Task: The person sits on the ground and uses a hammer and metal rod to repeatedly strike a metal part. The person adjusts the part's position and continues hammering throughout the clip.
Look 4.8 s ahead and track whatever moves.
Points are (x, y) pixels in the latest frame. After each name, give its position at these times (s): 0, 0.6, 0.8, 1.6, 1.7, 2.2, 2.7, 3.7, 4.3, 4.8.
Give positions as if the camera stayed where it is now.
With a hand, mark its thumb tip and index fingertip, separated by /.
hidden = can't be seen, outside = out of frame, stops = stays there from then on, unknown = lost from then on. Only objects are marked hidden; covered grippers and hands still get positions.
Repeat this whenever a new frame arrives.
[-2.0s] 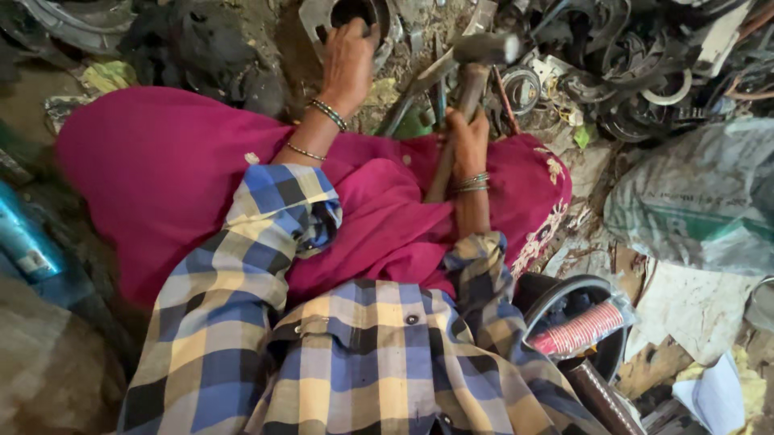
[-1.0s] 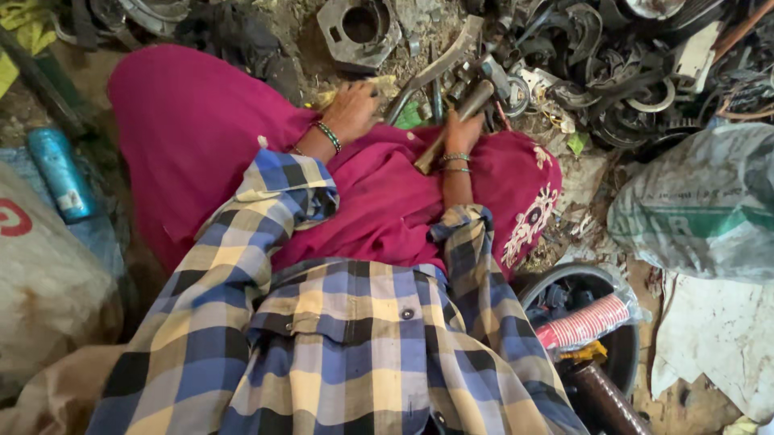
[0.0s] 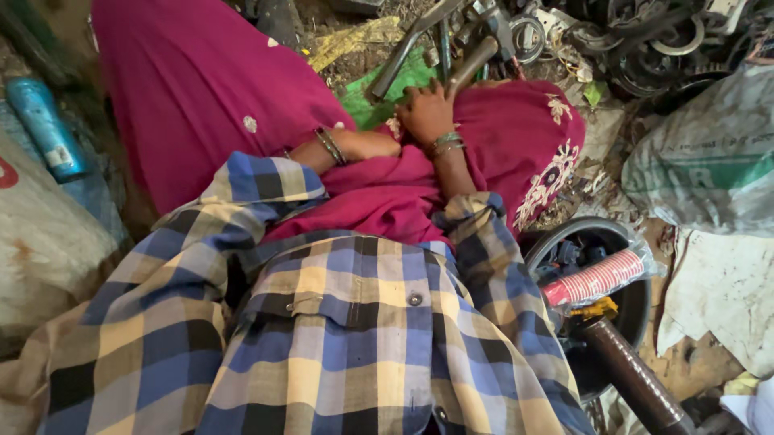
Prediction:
wooden-handled hammer: (472, 64) (472, 64) (468, 74) (525, 54) (539, 43) (525, 59) (527, 62) (535, 53) stops
hexagonal metal housing: (358, 4) (358, 4) (358, 4) (358, 4) (358, 4) (358, 4) (358, 4) outside stops
long curved metal bar: (417, 29) (417, 29) (417, 29) (417, 29) (417, 29) (417, 29) (417, 29) (427, 28) (437, 19) (452, 14)
left hand: (395, 157)/(393, 157) (388, 143)/(384, 143) (386, 141)/(382, 142) (374, 137)/(368, 140) (371, 137)/(366, 140) (366, 140)/(359, 146) (368, 133)/(361, 136) (391, 8)/outside unknown
right hand: (392, 100)/(403, 86) (441, 62)/(464, 50) (457, 66)/(467, 64) (528, 38)/(512, 42) (543, 21)/(526, 26) (505, 47)/(527, 64) (507, 59)/(543, 57) (390, 66)/(406, 91) (396, 55)/(396, 67) (414, 51)/(413, 50)

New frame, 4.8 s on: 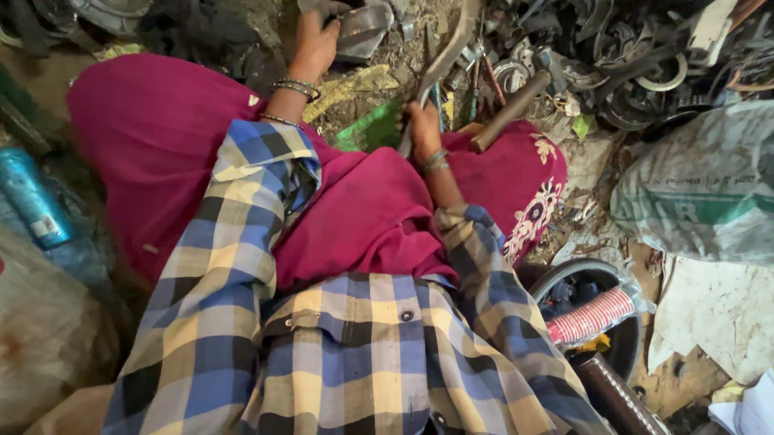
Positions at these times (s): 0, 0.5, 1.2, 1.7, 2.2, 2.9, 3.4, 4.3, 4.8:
long curved metal bar: (441, 63) (389, 48) (489, 31) (598, 57) (589, 9) (612, 61) (532, 8) (425, 49) (620, 60)
left hand: (350, 5)/outside (360, 30)/outside (359, 35)/(362, 10) (359, 27)/(361, 21) (358, 24)/(365, 16) unknown
right hand: (404, 89)/(403, 87) (375, 106)/(392, 90) (428, 80)/(439, 64) (474, 82)/(493, 62) (490, 77)/(498, 63) (502, 83)/(509, 61) (473, 75)/(475, 68) (417, 98)/(427, 91) (507, 73)/(502, 53)

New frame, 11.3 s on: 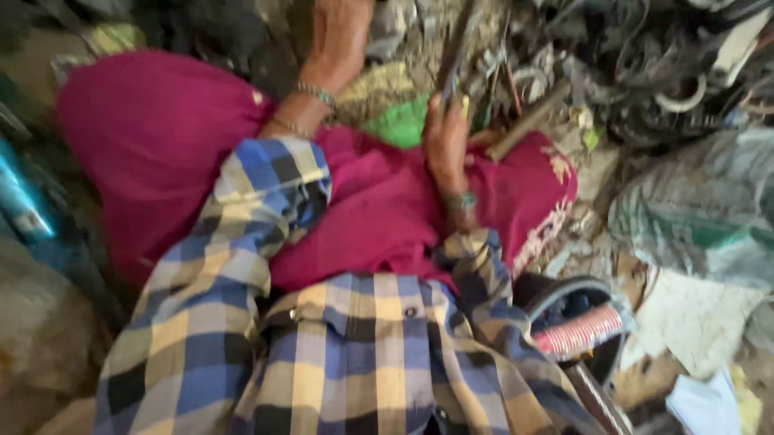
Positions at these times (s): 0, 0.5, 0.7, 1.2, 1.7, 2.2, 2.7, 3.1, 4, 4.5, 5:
long curved metal bar: (457, 42) (419, 42) (439, 45) (620, 102) (590, 66) (527, 49) (511, 41) (428, 47) (480, 45) (422, 52) (426, 50)
right hand: (435, 102)/(444, 89) (406, 103)/(416, 104) (412, 101)/(423, 99) (456, 105)/(449, 93) (459, 98)/(455, 93) (459, 92)/(454, 85) (457, 93)/(455, 88) (412, 108)/(424, 103) (434, 107)/(435, 100) (404, 104)/(415, 101) (404, 106)/(413, 99)

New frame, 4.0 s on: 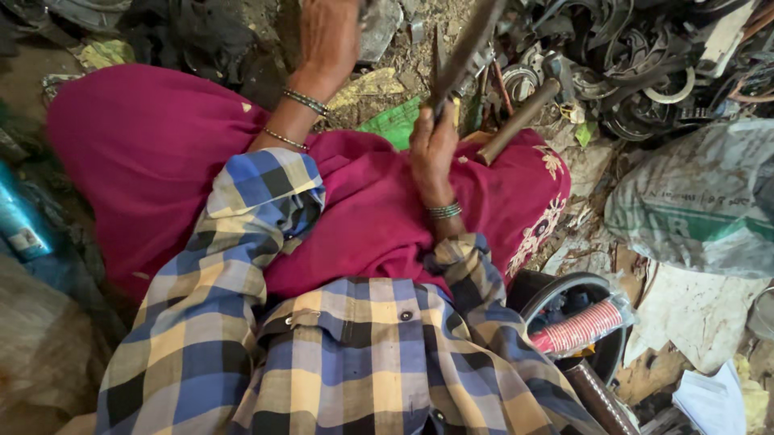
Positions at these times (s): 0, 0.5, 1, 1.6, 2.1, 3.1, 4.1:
long curved metal bar: (468, 46) (412, 55) (416, 53) (429, 60) (396, 57) (395, 56) (468, 47)
right hand: (425, 109)/(426, 103) (396, 108)/(407, 104) (396, 109)/(405, 102) (399, 103)/(410, 99) (388, 99)/(400, 100) (383, 102)/(396, 102) (429, 93)/(434, 88)

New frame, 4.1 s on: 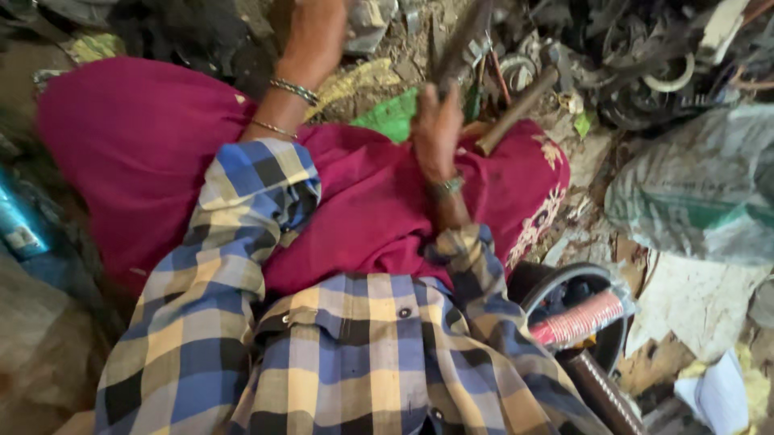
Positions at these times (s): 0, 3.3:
long curved metal bar: (464, 36) (500, 35)
right hand: (426, 84)/(431, 79) (458, 94)/(460, 84)

